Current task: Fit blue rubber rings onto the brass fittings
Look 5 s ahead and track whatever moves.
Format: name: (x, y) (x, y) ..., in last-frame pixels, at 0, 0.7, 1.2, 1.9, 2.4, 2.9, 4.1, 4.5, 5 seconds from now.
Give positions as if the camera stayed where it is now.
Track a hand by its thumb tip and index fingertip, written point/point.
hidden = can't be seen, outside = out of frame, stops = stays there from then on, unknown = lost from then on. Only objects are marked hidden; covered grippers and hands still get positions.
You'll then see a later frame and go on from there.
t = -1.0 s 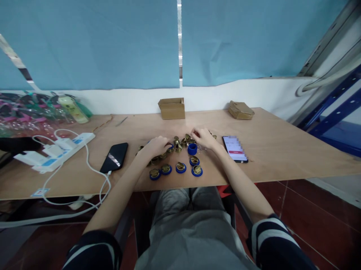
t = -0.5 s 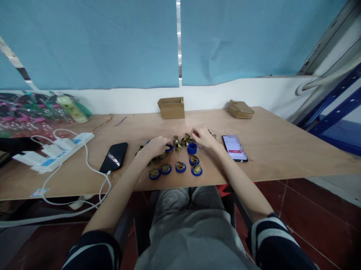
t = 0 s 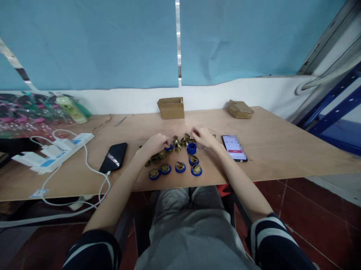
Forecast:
blue rubber ring: (169, 148) (196, 173) (196, 182) (198, 184) (193, 184) (193, 184) (193, 188) (191, 185) (191, 184)
brass fitting: (193, 135) (194, 173) (193, 184) (197, 190) (193, 188) (195, 188) (193, 192) (191, 189) (191, 189)
left hand: (171, 145)/(170, 143) (188, 180)/(193, 182) (187, 191)/(193, 195) (183, 192)/(185, 180) (188, 192)/(190, 181) (187, 191)/(190, 180) (185, 189)/(189, 188) (184, 186)/(188, 185) (183, 186)/(187, 185)
right hand: (193, 133)/(191, 135) (200, 180)/(198, 168) (199, 194)/(196, 174) (203, 192)/(197, 179) (199, 189)/(191, 180) (200, 190)/(191, 178) (200, 187)/(196, 188) (198, 186)/(193, 188) (197, 190)/(194, 193)

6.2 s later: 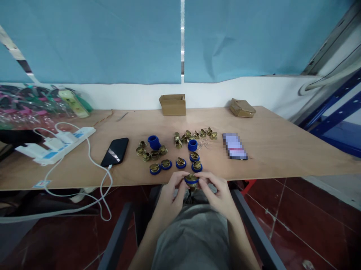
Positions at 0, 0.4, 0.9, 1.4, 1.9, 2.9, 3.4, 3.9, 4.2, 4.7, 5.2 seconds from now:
left hand: (186, 181)/(190, 176) (188, 183)/(191, 177) (189, 183)/(189, 175) (191, 186)/(186, 171) (192, 188)/(188, 173) stops
right hand: (200, 180)/(195, 177) (199, 180)/(193, 176) (199, 181)/(193, 183) (199, 179)/(195, 179) (205, 147)/(202, 145) (199, 150)/(201, 151) (206, 154)/(209, 156) (207, 158)/(211, 157) (207, 158)/(211, 158) stops

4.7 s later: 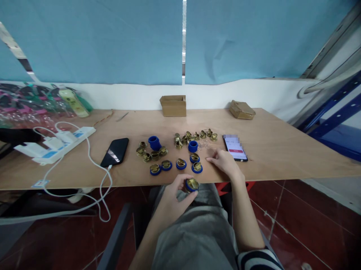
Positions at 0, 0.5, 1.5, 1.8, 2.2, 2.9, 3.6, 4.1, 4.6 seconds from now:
blue rubber ring: (191, 185) (191, 184) (194, 185) (193, 187) (195, 190) (196, 190) (192, 190) (192, 192) (192, 194)
brass fitting: (192, 184) (192, 183) (195, 185) (195, 187) (194, 191) (195, 191) (191, 190) (189, 195) (189, 197)
small wire clip: (206, 158) (207, 159) (204, 190) (201, 191) (200, 193) (200, 193) hidden hidden hidden
left hand: (194, 191)/(193, 179) (194, 190)/(190, 175) (195, 195)/(191, 176) (194, 196)/(192, 179) (197, 199)/(194, 181) (197, 200)/(196, 183) (192, 189)/(194, 185) (188, 194)/(191, 194) (188, 201)/(191, 201)
right hand: (208, 159)/(213, 159) (208, 159)/(213, 161) (206, 191)/(206, 196) (200, 192)/(204, 195) (199, 194)/(205, 198) (198, 197)/(204, 198) (193, 198)/(198, 200) (191, 203)/(192, 206) (193, 203)/(191, 209)

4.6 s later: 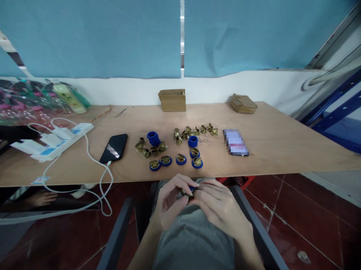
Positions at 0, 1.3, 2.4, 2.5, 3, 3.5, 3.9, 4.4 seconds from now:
blue rubber ring: (192, 189) (194, 185) (183, 173) (182, 172) (182, 167) (174, 147) stops
brass fitting: (188, 193) (191, 190) (181, 174) (181, 172) (180, 168) (175, 144) (174, 146) hidden
left hand: (187, 196)/(191, 196) (186, 184)/(191, 186) (188, 178)/(181, 167) (185, 176)/(180, 164) (185, 171)/(178, 160) (177, 148)/(177, 142) (182, 136)/(180, 134) (190, 127)/(190, 121)
right hand: (193, 198)/(191, 204) (192, 196)/(197, 198) (206, 172)/(206, 176) (204, 171)/(205, 176) (200, 173)/(200, 178) (210, 150)/(210, 156) (191, 132)/(192, 131) (189, 119)/(190, 122)

